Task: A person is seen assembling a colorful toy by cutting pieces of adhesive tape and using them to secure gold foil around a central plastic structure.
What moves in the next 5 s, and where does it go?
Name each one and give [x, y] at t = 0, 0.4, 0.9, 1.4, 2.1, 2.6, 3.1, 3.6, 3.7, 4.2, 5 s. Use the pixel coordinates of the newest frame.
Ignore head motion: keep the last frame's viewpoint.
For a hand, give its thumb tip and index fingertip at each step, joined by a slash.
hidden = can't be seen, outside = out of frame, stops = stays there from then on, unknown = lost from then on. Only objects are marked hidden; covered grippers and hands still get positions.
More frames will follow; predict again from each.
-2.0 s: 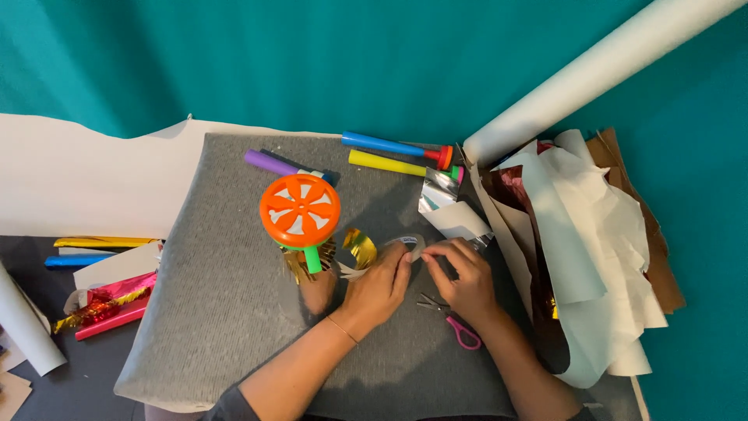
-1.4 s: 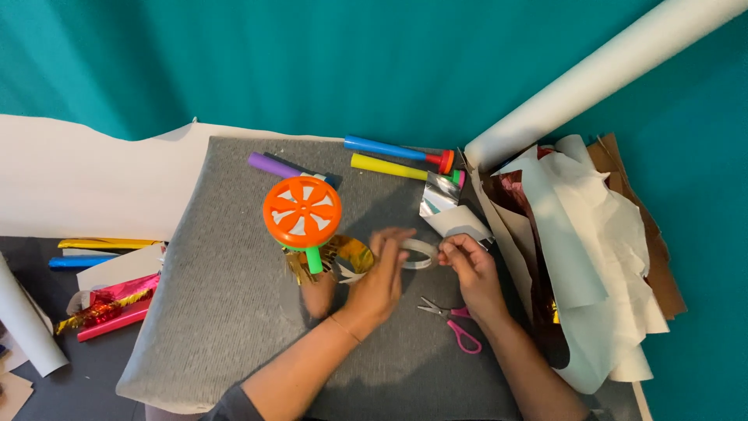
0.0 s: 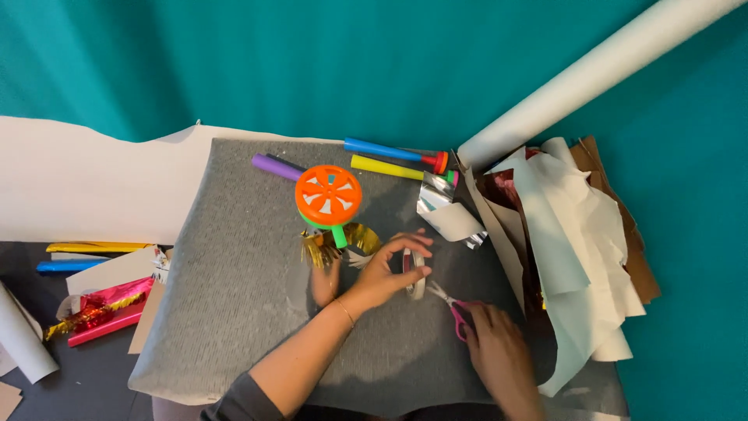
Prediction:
roll of clear tape: [415, 274] [418, 285] [418, 296] [420, 294] [423, 304] [438, 308] [426, 299] stops
pink-handled scissors: [456, 310] [473, 322] [465, 313] [467, 313] [456, 308] [464, 306] [471, 310] stops
fringed gold foil strip: [360, 242] [360, 242] [360, 242] [360, 242] [360, 242] [360, 242] [360, 242] [360, 242] [360, 242] [363, 248] [350, 263]
left hand: [428, 270]/[428, 258] [431, 284]/[435, 273] [432, 301]/[440, 289] [434, 303]/[447, 275] [437, 317]/[450, 268] [422, 343]/[432, 293] [412, 334]/[421, 288] [364, 364]/[373, 299] [335, 344]/[345, 327] [335, 281]/[294, 221] [336, 267]/[309, 231]
right hand: [468, 332]/[466, 309] [476, 343]/[474, 306] [472, 331]/[459, 298] [471, 328]/[460, 299] [440, 303]/[444, 272] [449, 286]/[454, 284] [422, 293]/[418, 287] [413, 284]/[413, 284] [417, 271]/[414, 256] [352, 265]/[374, 236] [348, 265]/[359, 253]

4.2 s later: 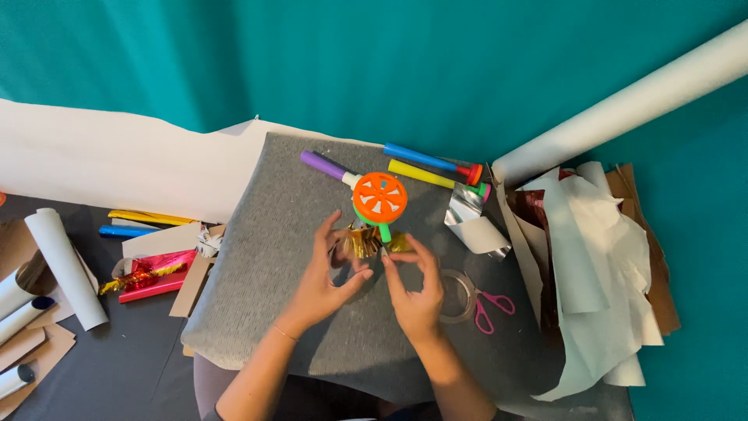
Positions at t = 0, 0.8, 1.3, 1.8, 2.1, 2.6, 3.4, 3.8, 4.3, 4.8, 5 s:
foil toy horn with orange wheel top: [367, 232] [366, 223] [376, 223] [374, 226] [371, 224] [337, 231] [338, 266] [337, 280] [332, 244] [323, 217] [328, 229]
fringed gold foil strip: [397, 246] [384, 257] [393, 271] [405, 271] [374, 263] [379, 289] [380, 251] [380, 251] [387, 267] [378, 248] [375, 248]
left hand: [369, 272]/[340, 214] [372, 260]/[351, 224] [387, 266]/[356, 222] [382, 261]/[355, 222] [377, 263]/[354, 222] [371, 266]/[357, 257] [385, 273]/[386, 289] [384, 280]/[381, 264] [370, 272]/[350, 245] [360, 254]/[349, 246] [364, 253]/[344, 251]
right hand: [385, 259]/[409, 235] [382, 259]/[394, 249] [382, 275]/[416, 262] [380, 280]/[401, 278] [365, 296]/[379, 293] [401, 282]/[393, 274] [385, 277]/[384, 272] [384, 281]/[394, 258] [395, 270]/[406, 257] [379, 273]/[381, 274] [375, 274]/[374, 276]

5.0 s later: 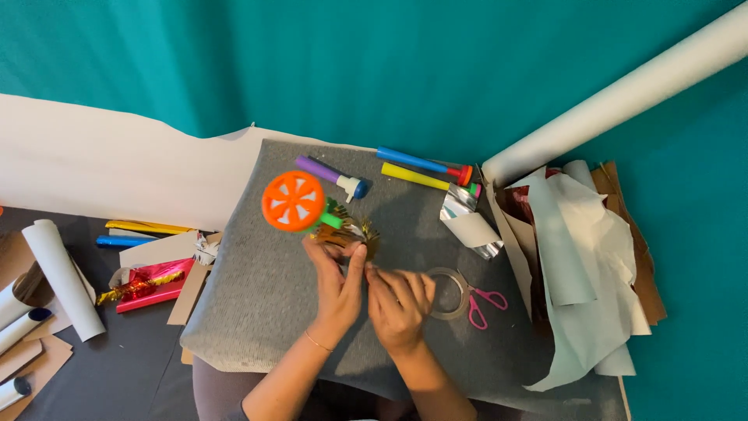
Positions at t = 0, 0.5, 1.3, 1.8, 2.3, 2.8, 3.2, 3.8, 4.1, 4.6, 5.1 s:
foil toy horn with orange wheel top: [321, 227] [324, 226] [336, 235] [346, 231] [346, 230] [352, 233] [351, 235] [341, 231] [339, 228] [340, 229] [347, 228]
fringed gold foil strip: [368, 246] [374, 270] [397, 237] [398, 242] [392, 239] [366, 236] [384, 265] [366, 250] stops
left hand: [358, 250]/[338, 249] [357, 251]/[340, 254] [356, 267]/[342, 249] [358, 269]/[347, 261] [355, 267]/[351, 244] [360, 266]/[351, 253] [356, 270]/[345, 228] [358, 271]/[340, 234] [364, 269]/[349, 242] [362, 271]/[358, 267] [365, 263]/[349, 247]
right hand: [368, 270]/[367, 272] [369, 274]/[370, 262] [377, 254]/[371, 252] [376, 253]/[374, 259] [373, 253]/[368, 257] [373, 256]/[373, 257] [379, 257]/[378, 259] [378, 256]/[376, 256] [374, 261]/[374, 259] [370, 265]/[370, 259] [376, 267]/[375, 262]

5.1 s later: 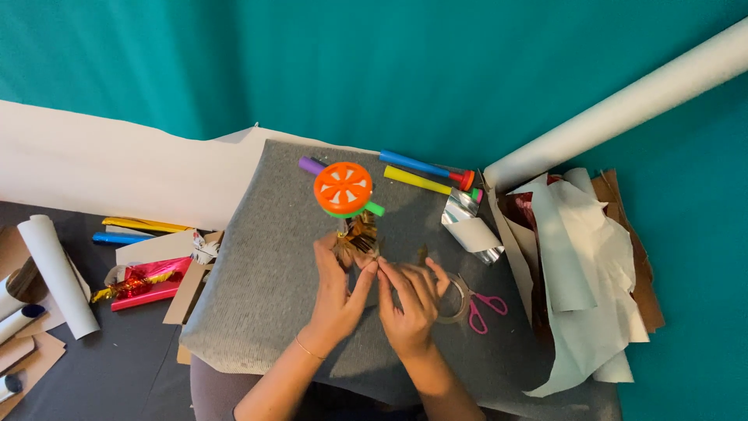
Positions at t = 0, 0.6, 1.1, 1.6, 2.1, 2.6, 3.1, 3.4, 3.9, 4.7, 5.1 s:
roll of clear tape: [449, 298] [449, 298] [449, 298] [445, 292] [452, 304] [448, 319] [437, 302] [429, 303] [431, 319] [440, 320] [446, 307]
foil toy horn with orange wheel top: [352, 229] [358, 231] [371, 223] [372, 221] stops
fringed gold foil strip: [374, 249] [377, 257] [383, 256] [387, 264] [410, 241] stops
left hand: [369, 265]/[352, 248] [373, 262]/[344, 244] [379, 263]/[352, 235] [381, 269]/[347, 230] [390, 318]/[388, 295] [420, 338]/[430, 322] [419, 336]/[426, 313] [412, 325]/[428, 308] [404, 318]/[420, 314] [424, 316]/[435, 281] [436, 319]/[447, 300]
right hand: [379, 269]/[379, 264] [379, 272]/[376, 275] [372, 290]/[365, 292] [421, 312]/[432, 303] [472, 332]/[465, 324] [477, 322]/[467, 305] [461, 313]/[457, 294] [448, 320]/[445, 303] [441, 332]/[441, 324] [459, 307]/[453, 308] [455, 306]/[450, 305]

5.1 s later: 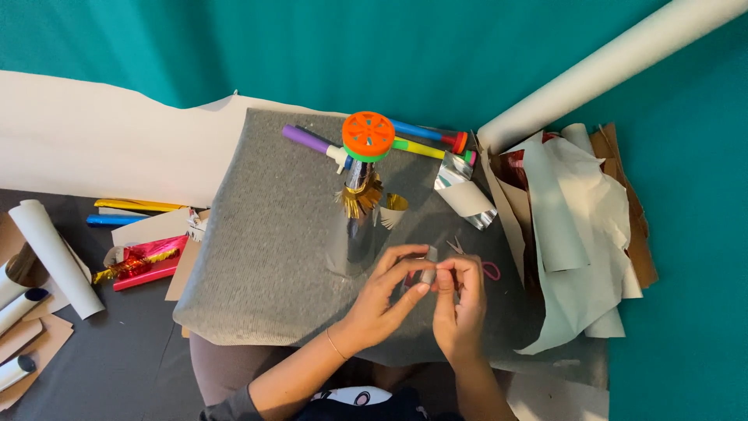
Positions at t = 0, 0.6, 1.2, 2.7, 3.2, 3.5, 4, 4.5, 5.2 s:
roll of clear tape: [427, 275] [415, 283] [411, 281] [424, 280] [430, 270] [425, 262] stops
pink-handled scissors: [482, 265] [471, 267] [465, 275] [465, 273] [450, 262] [468, 269] stops
left hand: [423, 287]/[435, 267] [425, 282]/[428, 267] [419, 280]/[425, 268] [424, 291]/[425, 237] [422, 289]/[429, 241] [421, 288]/[434, 255] [394, 293]/[396, 241] [373, 241]/[333, 197] [370, 236]/[347, 202]
right hand: [444, 273]/[440, 272] [476, 279]/[489, 262] [469, 293]/[471, 285] [464, 288]/[476, 286] [447, 269]/[451, 257] [438, 258]/[432, 248] [443, 252]/[445, 254] [390, 207]/[400, 182] [384, 226]/[393, 214]

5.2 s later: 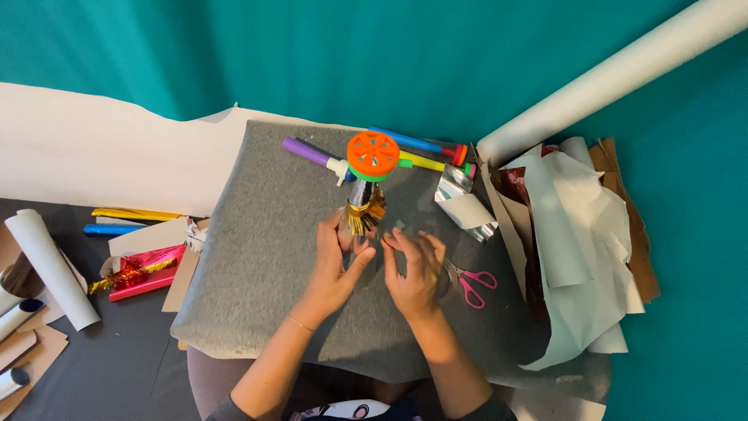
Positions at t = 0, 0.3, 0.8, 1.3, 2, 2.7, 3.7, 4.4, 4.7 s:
fringed gold foil strip: [394, 234] [392, 233] [395, 232] [394, 235] [383, 241] [378, 246] [368, 261] stops
left hand: [371, 249]/[348, 215] [371, 246]/[346, 213] [402, 286]/[385, 238] [389, 297]/[388, 266] [371, 242]/[335, 191] [369, 251]/[327, 196] [362, 245]/[328, 192] stops
right hand: [385, 240]/[394, 227] [387, 233]/[406, 213] [394, 231]/[411, 213] [387, 236]/[400, 217] [379, 248]/[394, 240] [370, 266]/[393, 256] [372, 241]/[369, 239] [369, 243]/[376, 237] [366, 243]/[377, 233]

